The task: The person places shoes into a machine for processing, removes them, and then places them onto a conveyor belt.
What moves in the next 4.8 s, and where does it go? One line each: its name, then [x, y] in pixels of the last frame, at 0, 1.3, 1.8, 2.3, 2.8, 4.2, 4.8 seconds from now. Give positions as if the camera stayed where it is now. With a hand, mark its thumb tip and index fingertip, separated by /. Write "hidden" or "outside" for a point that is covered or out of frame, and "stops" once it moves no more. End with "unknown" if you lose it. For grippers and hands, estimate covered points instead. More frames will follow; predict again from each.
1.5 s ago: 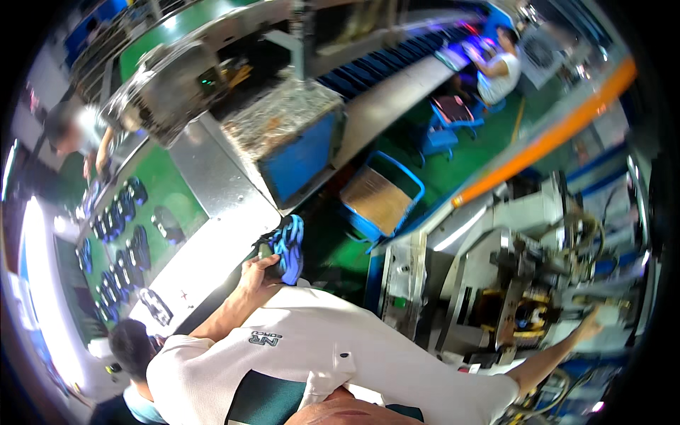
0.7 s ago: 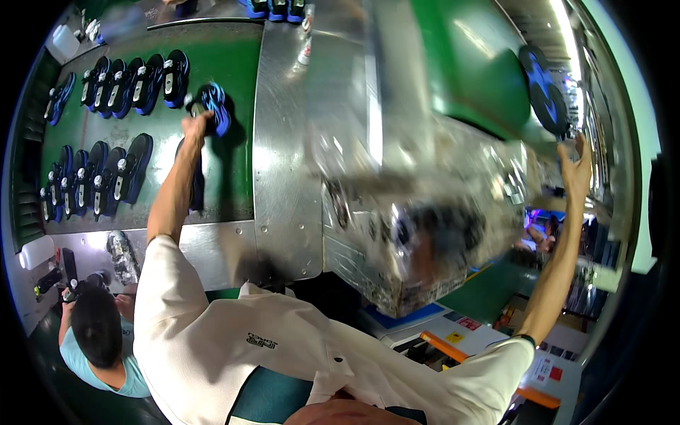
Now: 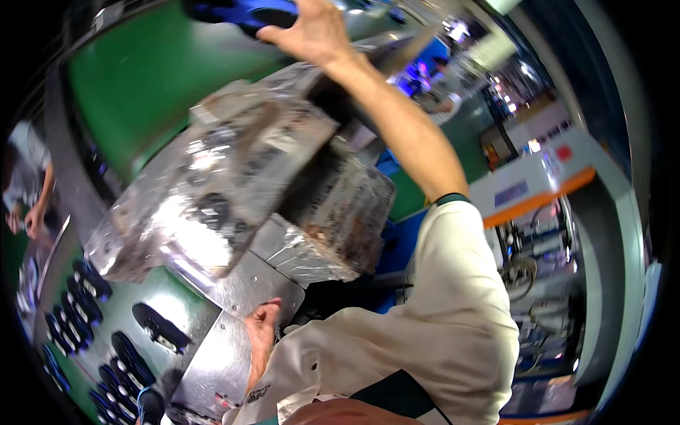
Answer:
black and blue sneaker: hidden [492, 326] [490, 324] [459, 290] [452, 297] [380, 339] [181, 315]
black and blue sneaker: [242, 11] [485, 375] [499, 359] [478, 320] stops
left hand: [271, 305]/[275, 305] [484, 326]/[477, 316] [484, 323]/[480, 321] [447, 297]/[448, 283] [449, 304]/[436, 299] [376, 347]/[368, 344] [187, 325]/[178, 327]
right hand: [271, 29]/outside [484, 380]/[486, 382] [500, 361]/[499, 366] [481, 318]/[485, 323] [435, 319]/[443, 314] [559, 302]/[554, 296] [491, 266]/[492, 261]

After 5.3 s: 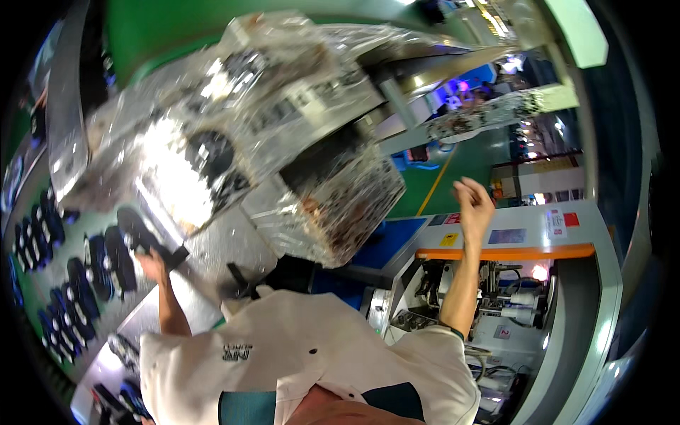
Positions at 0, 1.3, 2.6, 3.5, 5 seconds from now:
black and blue sneaker: [430, 334] [430, 334] [430, 334] [445, 341] [191, 265]
black and blue sneaker: hidden outside [438, 353] [439, 357] [431, 341]
left hand: [150, 247]/[133, 250] [342, 189]/[344, 170] [430, 351]/[436, 337] [433, 333]/[427, 334] [177, 259]/[173, 261]
right hand: [459, 188]/[461, 181] outside [429, 354]/[428, 350] [441, 358]/[438, 364] [423, 258]/[427, 254]

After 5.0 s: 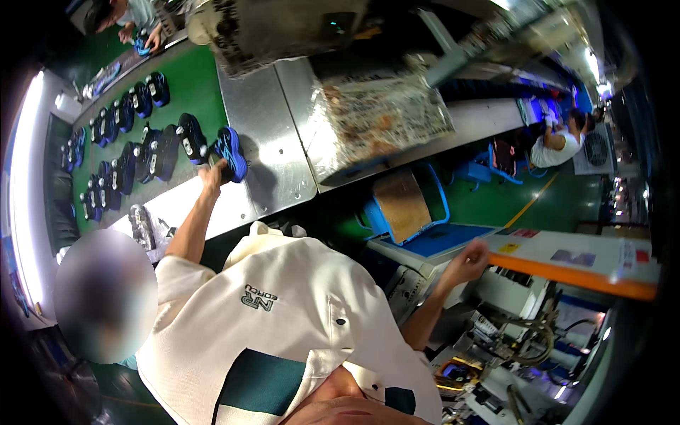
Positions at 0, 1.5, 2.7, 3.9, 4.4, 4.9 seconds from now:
black and blue sneaker: [226, 155] [206, 134] stops
black and blue sneaker: [457, 372] [457, 372] [457, 372] [436, 274] [439, 293] [437, 301]
black and blue sneaker: hidden hidden outside [469, 388] stops
left hand: [224, 159]/[222, 163] [317, 162]/[334, 139] [441, 387]/[444, 373] [426, 274]/[416, 252] [431, 296]/[423, 276] [427, 304]/[421, 285]

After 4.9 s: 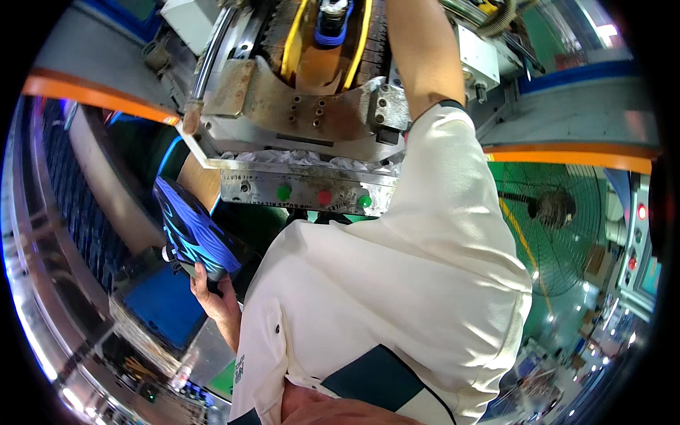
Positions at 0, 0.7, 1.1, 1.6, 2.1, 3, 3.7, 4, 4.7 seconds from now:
black and blue sneaker: [197, 228] [238, 340] [236, 355] [237, 361] stops
black and blue sneaker: hidden hidden hidden hidden hidden hidden [65, 353] [76, 366] [105, 396]
left hand: [197, 270]/[196, 258] [245, 341]/[248, 335] [243, 357]/[245, 358] [214, 365]/[211, 360] [144, 359]/[131, 351] [147, 330]/[147, 337] [78, 361]/[77, 369] [77, 364]/[75, 371] [110, 401]/[118, 414]

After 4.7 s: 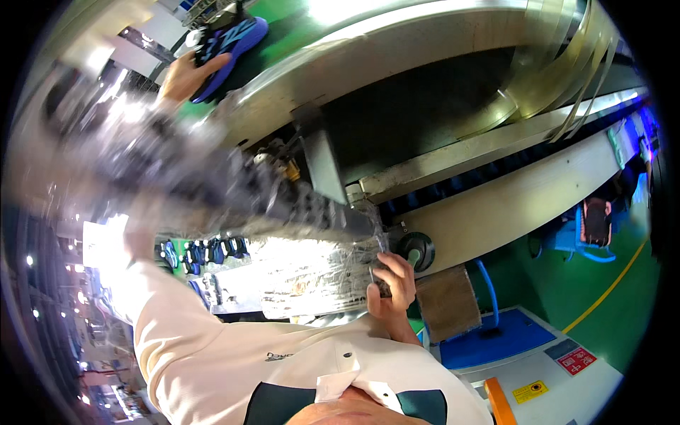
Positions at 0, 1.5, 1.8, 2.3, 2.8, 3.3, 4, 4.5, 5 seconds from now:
black and blue sneaker: hidden outside outside outside outside outside [324, 402] [274, 296] [251, 197]
black and blue sneaker: [226, 53] [292, 297] [310, 397] outside outside outside outside outside hidden
left hand: [214, 63]/[194, 61] [264, 284]/[269, 251] [302, 384]/[324, 382] outside outside outside [306, 396]/[315, 385] [266, 298]/[272, 296] [247, 197]/[248, 200]
right hand: [373, 281]/[379, 270] [297, 322]/[316, 314] [289, 407]/[322, 424] outside outside outside [384, 407]/[391, 406] [414, 395]/[425, 393] [454, 251]/[466, 255]

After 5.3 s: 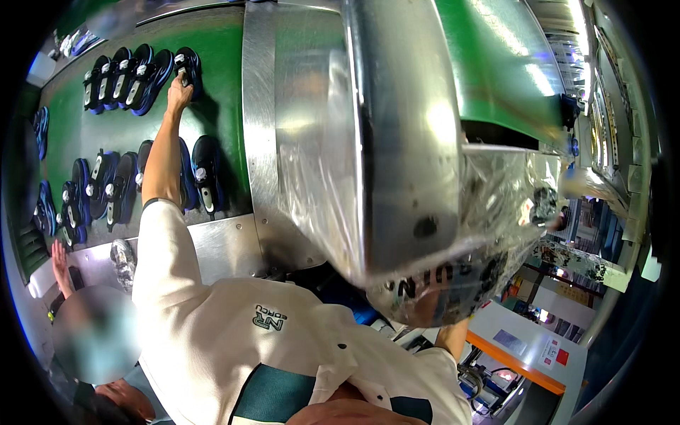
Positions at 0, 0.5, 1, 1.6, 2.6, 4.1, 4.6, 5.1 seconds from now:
black and blue sneaker: [187, 72] hidden hidden hidden [371, 314] hidden hidden hidden
black and blue sneaker: [568, 109] [568, 109] [568, 109] [564, 89] [465, 265] [423, 391] outside [396, 397]
left hand: [189, 84]/[182, 72] [140, 69]/[136, 52] [567, 115]/[576, 96] [555, 93]/[571, 77] [471, 271]/[446, 238] [422, 384]/[420, 379] [395, 390]/[402, 379] [409, 391]/[406, 385]
right hand: [481, 250]/[475, 244] [468, 238]/[462, 236] [470, 244]/[476, 238] [465, 254]/[470, 249] [481, 276]/[481, 249] [415, 395]/[422, 395] outside [400, 399]/[393, 404]

